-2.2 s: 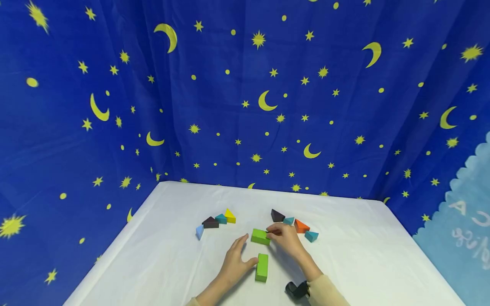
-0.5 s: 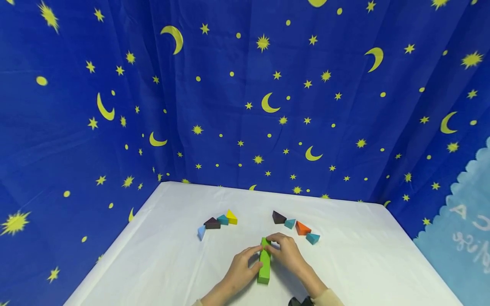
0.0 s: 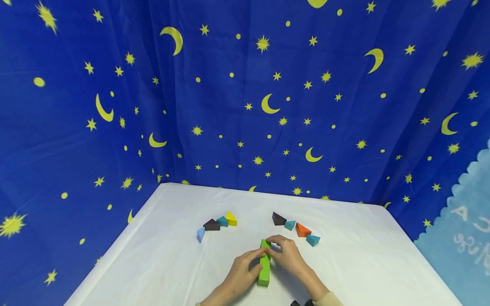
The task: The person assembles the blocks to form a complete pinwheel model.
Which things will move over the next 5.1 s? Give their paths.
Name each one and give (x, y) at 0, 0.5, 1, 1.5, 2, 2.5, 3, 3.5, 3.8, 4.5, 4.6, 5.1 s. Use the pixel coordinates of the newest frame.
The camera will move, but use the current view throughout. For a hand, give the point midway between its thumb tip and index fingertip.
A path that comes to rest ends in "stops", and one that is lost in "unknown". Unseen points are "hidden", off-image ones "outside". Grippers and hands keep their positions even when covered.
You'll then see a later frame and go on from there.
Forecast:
small teal triangular block: (290, 225) (290, 225) (289, 225) (282, 226) (274, 232) (269, 235) (264, 236) stops
dark brown triangular block: (279, 219) (279, 219) (279, 219) (279, 219) (279, 219) (279, 219) (279, 219) (277, 219) (276, 219) (270, 225) (268, 229) (270, 234)
right hand: (264, 244) (291, 220) (289, 224) (282, 226) (273, 226) (268, 231) (264, 237) (276, 216) (276, 216) (269, 224) (268, 227) (267, 234)

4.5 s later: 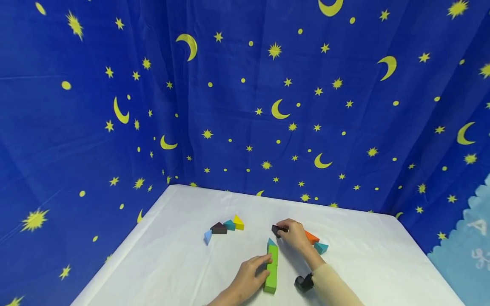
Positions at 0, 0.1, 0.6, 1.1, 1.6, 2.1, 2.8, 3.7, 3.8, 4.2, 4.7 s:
dark brown triangular block: (277, 230) (275, 233) (277, 239) (278, 240) (275, 238) (279, 239) (281, 244) stops
small teal triangular block: (322, 248) (322, 248) (322, 248) (322, 248) (322, 248) (322, 248) (322, 248) (319, 247) (319, 246) (320, 247) (305, 234)
right hand: (276, 229) (275, 232) (275, 239) (275, 240) (264, 239) (267, 237) (272, 263) (321, 245) (321, 246) (324, 246) (307, 231)

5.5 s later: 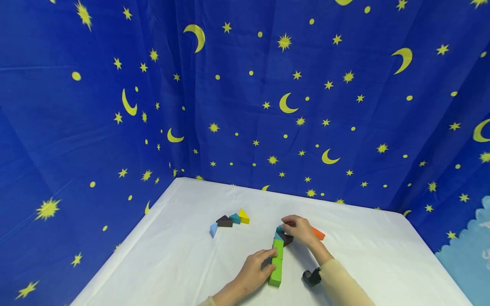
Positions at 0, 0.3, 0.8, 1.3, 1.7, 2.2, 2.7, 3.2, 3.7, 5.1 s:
orange triangular block: (318, 234) (318, 234) (318, 234) (315, 234) (314, 233) (312, 234) (308, 229) (285, 216) (279, 224) (281, 225)
right hand: (281, 225) (280, 226) (280, 227) (308, 220) (313, 230) (316, 231) (310, 224) (286, 212) (280, 220) (282, 217)

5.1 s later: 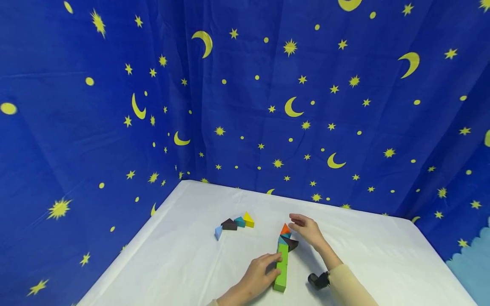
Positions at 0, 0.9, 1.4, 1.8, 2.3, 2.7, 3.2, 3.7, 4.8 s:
small teal triangular block: (240, 222) (240, 222) (240, 222) (240, 222) (241, 222) (241, 213) (267, 225) (275, 233) (279, 230)
left hand: (280, 262) (280, 262) (264, 234) (238, 211) (241, 217) (241, 209) (268, 221) (274, 229) (276, 224)
right hand: (287, 221) (282, 261) stops

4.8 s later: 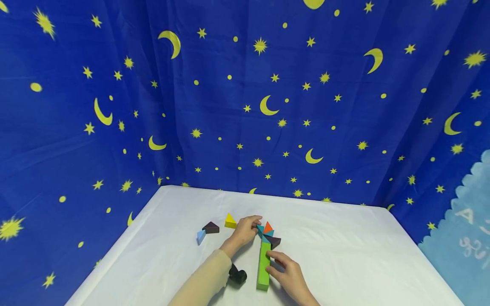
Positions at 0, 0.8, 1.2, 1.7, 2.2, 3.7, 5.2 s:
yellow triangular block: (230, 221) (230, 221) (231, 221) (237, 222) (238, 227) (256, 232) (256, 231)
left hand: (257, 224) (238, 210) (231, 215) (238, 220) (237, 222) (253, 227) (195, 234)

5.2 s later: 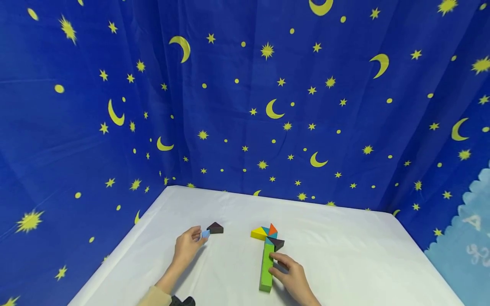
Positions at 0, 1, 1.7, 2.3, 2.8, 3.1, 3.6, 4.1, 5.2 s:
light blue triangular block: (205, 234) (223, 229) (253, 235) (258, 241) (257, 239) (260, 239) stops
left hand: (201, 233) (219, 227) (251, 233) (256, 238) (253, 241) (255, 239) (257, 238) (246, 226) (215, 225)

